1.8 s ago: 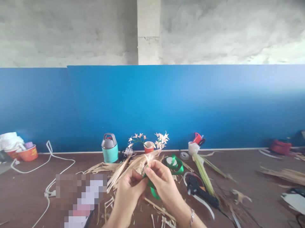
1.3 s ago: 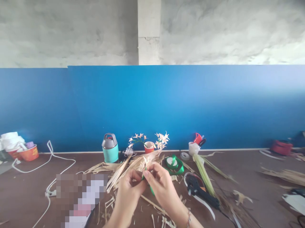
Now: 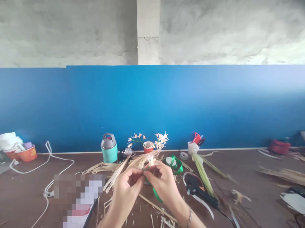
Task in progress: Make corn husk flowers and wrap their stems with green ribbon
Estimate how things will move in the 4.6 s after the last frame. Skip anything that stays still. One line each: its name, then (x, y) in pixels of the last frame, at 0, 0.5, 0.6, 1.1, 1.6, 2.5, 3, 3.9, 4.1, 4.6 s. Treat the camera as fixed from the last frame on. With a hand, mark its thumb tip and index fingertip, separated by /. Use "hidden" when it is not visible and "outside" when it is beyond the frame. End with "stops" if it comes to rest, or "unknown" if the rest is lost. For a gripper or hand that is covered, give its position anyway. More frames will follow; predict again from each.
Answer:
green satin ribbon strip: (156, 193) (156, 192) (156, 192) (156, 189) (155, 189) (154, 188) stops
left hand: (144, 176)/(145, 176) (144, 177)/(142, 182) (144, 178)/(140, 183) (148, 180)/(143, 183) (144, 179)/(144, 180) (148, 177)/(148, 178) (147, 175)/(147, 181) (149, 173)/(146, 181) (149, 174)/(145, 182) (145, 177)/(146, 180)
right hand: (146, 172)/(145, 172) (142, 174)/(147, 176) (142, 175)/(147, 176) (147, 172)/(148, 177) (145, 168)/(148, 173) (146, 169)/(152, 174) (143, 170)/(149, 174) (144, 169)/(146, 172) (144, 169)/(149, 176) (144, 167)/(150, 173)

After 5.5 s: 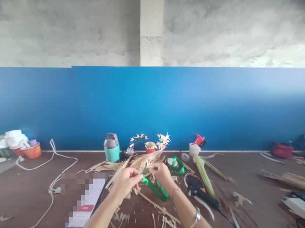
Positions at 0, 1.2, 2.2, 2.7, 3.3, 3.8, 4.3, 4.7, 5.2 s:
corn husk flower sprig with green stem: (144, 168) (137, 171) (146, 158) (147, 159) (147, 158) (147, 158) (147, 157) (148, 156) (146, 154)
green satin ribbon strip: (154, 189) (147, 188) (154, 181) (155, 182) (155, 182) (154, 179) (156, 174) (153, 182) (154, 182)
left hand: (143, 174)/(141, 180) (135, 179)/(133, 188) (143, 168)/(144, 173) (143, 169)/(146, 173) (144, 168)/(147, 173) (142, 165)/(145, 170) (144, 164)/(145, 170) (144, 165)/(145, 166) (144, 163)/(144, 163)
right hand: (149, 169)/(150, 176) (154, 171)/(151, 162) (146, 160)/(148, 163) (147, 163)/(146, 165) (147, 161)/(148, 166) (148, 158)/(148, 162) (150, 156)/(151, 160) (147, 159)/(147, 163) (144, 160)/(148, 166)

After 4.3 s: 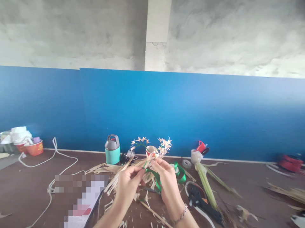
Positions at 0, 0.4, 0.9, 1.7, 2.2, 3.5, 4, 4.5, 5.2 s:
corn husk flower sprig with green stem: (148, 161) (149, 161) (147, 158) (147, 159) (147, 161) (144, 162) (144, 162) (141, 158) (142, 159)
green satin ribbon strip: (156, 180) (153, 188) (154, 189) hidden hidden (153, 175) (152, 176) (155, 184) (160, 198)
left hand: (145, 169)/(145, 174) (145, 170)/(146, 171) (144, 167)/(144, 167) (144, 168)/(146, 168) (144, 169)/(146, 169) (144, 170)/(146, 174) (144, 171)/(146, 176) (143, 167)/(142, 173) (145, 167)/(142, 174)
right hand: (151, 161)/(152, 165) (148, 163)/(148, 167) (145, 164)/(149, 171) (144, 165)/(146, 171) (144, 166)/(145, 172) (146, 169)/(141, 166) (146, 168)/(139, 166) (148, 169)/(144, 166) (149, 170)/(146, 176)

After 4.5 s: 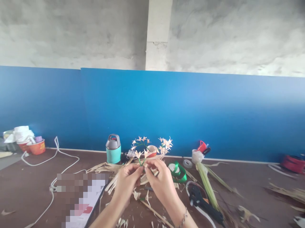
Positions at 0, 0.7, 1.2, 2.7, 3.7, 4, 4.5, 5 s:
corn husk flower sprig with green stem: (142, 158) (143, 158) (146, 161) (148, 160) (144, 157) (145, 158) (151, 166) (151, 164)
green satin ribbon strip: (156, 183) (161, 197) hidden hidden (158, 197) (159, 195) (152, 191) (155, 189)
left hand: (144, 166)/(143, 173) (146, 166)/(143, 174) (146, 171)/(146, 176) (146, 169)/(146, 175) (145, 167)/(141, 174) (146, 169)/(141, 173) (149, 179)/(144, 180) (151, 176)/(144, 180)
right hand: (149, 169)/(145, 165) (150, 169)/(147, 176) (148, 168)/(145, 166) (145, 166)/(144, 171) (148, 171)/(145, 174) (147, 171)/(144, 170) (147, 178)/(145, 176) (146, 174)/(148, 177)

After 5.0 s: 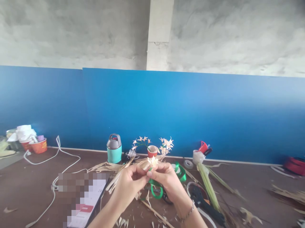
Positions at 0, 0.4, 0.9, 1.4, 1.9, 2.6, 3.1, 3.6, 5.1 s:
left hand: (152, 176)/(145, 180) (148, 171)/(147, 178) (150, 174)/(144, 180) (152, 176)/(148, 179) (151, 176)/(146, 182) (145, 174)/(146, 179) (152, 184)/(149, 185) (148, 178)/(145, 181) (148, 172)/(143, 177)
right hand: (147, 174)/(149, 177) (146, 169)/(150, 175) (148, 169)/(147, 172) (148, 169)/(151, 174) (150, 171)/(147, 174) (146, 167)/(150, 174) (151, 179)/(149, 180) (146, 172)/(149, 177) (148, 170)/(148, 175)

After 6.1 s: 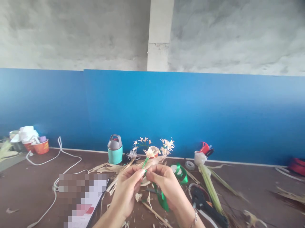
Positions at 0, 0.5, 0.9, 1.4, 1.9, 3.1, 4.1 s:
corn husk flower sprig with green stem: (148, 157) (155, 162) (155, 163) (154, 163) (153, 161) (151, 161) (150, 159)
green satin ribbon strip: (162, 197) (160, 197) (159, 195) (156, 195) (156, 192) (160, 194) (161, 194)
left hand: (145, 169)/(143, 175) (149, 173)/(142, 179) (146, 174)/(143, 182) (140, 174)/(143, 178) (144, 174)/(143, 181) (148, 172)/(147, 181) (147, 174)/(148, 181)
right hand: (145, 173)/(147, 178) (148, 171)/(146, 173) (145, 168)/(146, 175) (145, 167)/(149, 177) (145, 166)/(147, 174) (146, 169)/(145, 171) (146, 171)/(146, 169)

